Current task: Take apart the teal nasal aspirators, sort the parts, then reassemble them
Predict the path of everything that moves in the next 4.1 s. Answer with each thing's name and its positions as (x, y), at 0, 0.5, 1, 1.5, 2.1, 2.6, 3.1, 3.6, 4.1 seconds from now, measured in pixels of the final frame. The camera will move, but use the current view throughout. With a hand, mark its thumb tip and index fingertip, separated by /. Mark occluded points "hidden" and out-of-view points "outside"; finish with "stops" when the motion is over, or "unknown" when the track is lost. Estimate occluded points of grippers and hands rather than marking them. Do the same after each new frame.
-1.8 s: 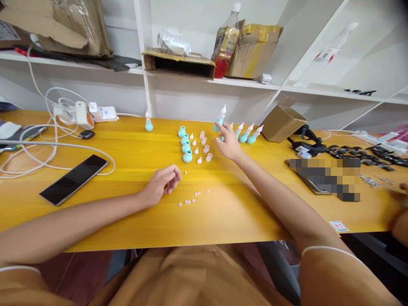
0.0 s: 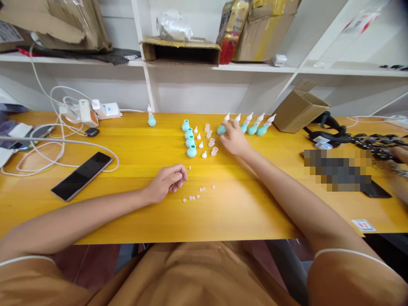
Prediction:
white cone nozzle tip: (204, 156) (204, 156) (204, 156) (206, 155) (203, 164) (204, 167) (204, 167) (197, 172) (195, 177)
tiny white valve insert: (190, 167) (190, 167) (190, 167) (190, 167) (189, 171) (185, 173) (183, 172) (187, 175) (190, 178)
left hand: (184, 173)/(184, 181) (185, 176)/(183, 181) (184, 173)/(192, 166) (186, 174)/(188, 172) (186, 172)/(188, 173) (182, 174)/(185, 173) (181, 172)/(180, 170) (185, 175)/(185, 175) (188, 178)/(188, 177)
right hand: (221, 136)/(219, 124) (238, 118)/(235, 120) (213, 154)/(206, 153) (207, 156)/(206, 156) (205, 164)/(204, 164) (206, 168)/(206, 166) (209, 169)/(207, 167) (198, 177)/(200, 172) (196, 181)/(197, 176)

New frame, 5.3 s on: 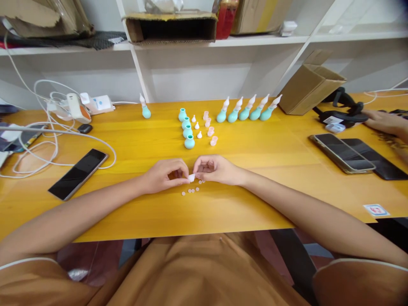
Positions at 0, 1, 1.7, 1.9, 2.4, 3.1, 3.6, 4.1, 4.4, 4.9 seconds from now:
white cone nozzle tip: (192, 178) (186, 176) (184, 168) (183, 165) (183, 161) stops
clear pinkish chamber: (214, 141) (214, 141) (214, 141) (214, 142) (212, 143) (211, 144) (208, 148) (192, 174) stops
small translucent ring: (184, 194) (184, 194) (184, 194) (184, 194) (184, 194) (183, 193) (185, 184) (188, 178) stops
left hand: (190, 181)/(186, 180) (184, 181)/(186, 176) (182, 170)/(183, 168) (182, 167)/(183, 166) (183, 163)/(183, 163) (180, 195)/(188, 196) (183, 186)/(184, 184) (187, 178)/(185, 178) (187, 179)/(184, 179) (192, 180)/(186, 172)
right hand: (193, 179)/(196, 174) (196, 173)/(195, 169) (219, 138)/(219, 135) (215, 141)/(217, 134) (209, 146)/(212, 145) (209, 147)/(211, 146) (205, 150)/(207, 150) (188, 180)/(189, 176) (189, 181)/(188, 177) (191, 181)/(192, 177)

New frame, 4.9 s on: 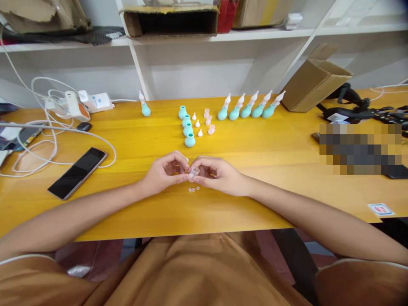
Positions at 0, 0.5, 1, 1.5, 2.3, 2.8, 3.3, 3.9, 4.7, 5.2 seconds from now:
white cone nozzle tip: (187, 159) (187, 159) (186, 160) (186, 160) (185, 164) (188, 171) (188, 172) (187, 168) (188, 171) (188, 173)
clear pinkish chamber: (194, 173) (195, 176) (195, 177) (202, 156) (197, 164) (195, 167) (195, 171) (197, 167) (195, 171) (194, 172)
left hand: (192, 179)/(186, 171) (192, 181)/(186, 173) (192, 182)/(186, 174) (184, 165)/(183, 156) (188, 167)/(186, 164) (189, 175)/(191, 171) (189, 174)/(191, 171) (189, 171)/(188, 168) (190, 176)/(187, 171) (189, 177)/(185, 175)
right hand: (191, 180)/(192, 176) (193, 184)/(188, 182) (194, 185)/(190, 185) (200, 162)/(199, 159) (195, 170)/(196, 166) (196, 172)/(194, 169) (196, 175)/(193, 173) (197, 171)/(195, 168) (200, 177)/(195, 179) (199, 177)/(195, 179)

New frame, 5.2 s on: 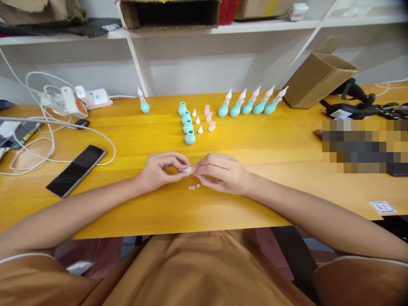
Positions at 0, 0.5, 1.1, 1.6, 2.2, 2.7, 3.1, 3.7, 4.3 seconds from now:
white cone nozzle tip: (187, 171) (188, 170) (188, 167) (185, 162) (178, 155) (174, 149) (175, 151) (184, 162) (187, 167)
clear pinkish chamber: (194, 170) (194, 170) (195, 167) (196, 161) (189, 156) (183, 149) (185, 151) (194, 162) (195, 166)
teal aspirator bulb: (189, 137) (189, 137) (189, 137) (189, 137) (188, 138) (189, 137) (208, 135) (208, 160) (207, 164)
left hand: (188, 175)/(185, 173) (189, 176)/(184, 176) (190, 172)/(185, 169) (189, 169)/(185, 161) (183, 159)/(177, 154) (179, 151)/(172, 148) (181, 153)/(173, 151) (186, 163)/(179, 162) (192, 168)/(189, 170)
right hand: (199, 175)/(194, 177) (196, 175)/(197, 175) (196, 173)/(200, 173) (193, 166)/(195, 162) (198, 149)/(187, 141) (196, 149)/(188, 139) (216, 129)/(211, 129) (210, 142)/(208, 159) (211, 153)/(209, 166)

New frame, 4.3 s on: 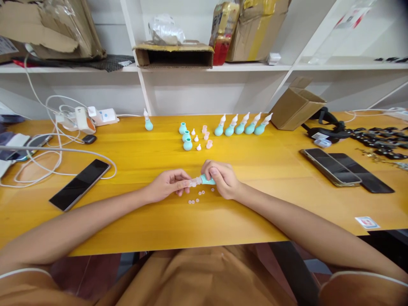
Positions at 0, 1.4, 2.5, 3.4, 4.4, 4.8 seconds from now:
clear pinkish chamber: (196, 181) (195, 188) (194, 184) (194, 185) (195, 189) (196, 190)
teal aspirator bulb: (207, 179) (203, 189) (203, 183) (205, 184) (206, 186) (205, 188)
left hand: (194, 183)/(190, 185) (192, 182)/(185, 189) (192, 185)/(183, 187) (190, 191)/(185, 189) (187, 196)/(191, 195) (188, 198)/(191, 197)
right hand: (211, 169)/(209, 182) (203, 202)/(206, 198) (207, 179)/(205, 188) (204, 169)/(201, 180) (201, 167)/(197, 182) (203, 171)/(198, 184)

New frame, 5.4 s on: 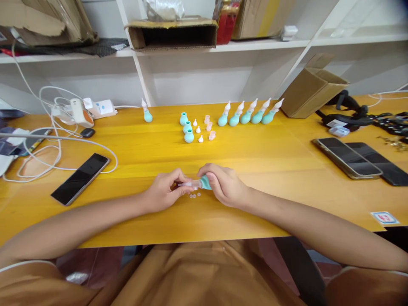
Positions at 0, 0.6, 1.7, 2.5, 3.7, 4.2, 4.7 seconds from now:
white cone nozzle tip: (187, 184) hidden hidden hidden (290, 79) (285, 105) (279, 110)
clear pinkish chamber: (196, 184) (197, 183) (195, 179) (194, 179) (284, 88) (280, 112) (274, 116)
teal aspirator bulb: (206, 183) (205, 182) (207, 174) (205, 174) (276, 97) (275, 118) (268, 121)
left hand: (193, 188)/(186, 186) (197, 183)/(189, 186) (195, 179)/(185, 180) (193, 180)/(188, 179) (184, 166)/(185, 170) (186, 168)/(185, 172) (186, 169)/(186, 173)
right hand: (208, 175)/(198, 177) (206, 184)/(197, 180) (211, 165)/(201, 161) (207, 179)/(198, 165) (277, 107)/(266, 103) (279, 120)/(272, 122) (270, 126)/(264, 125)

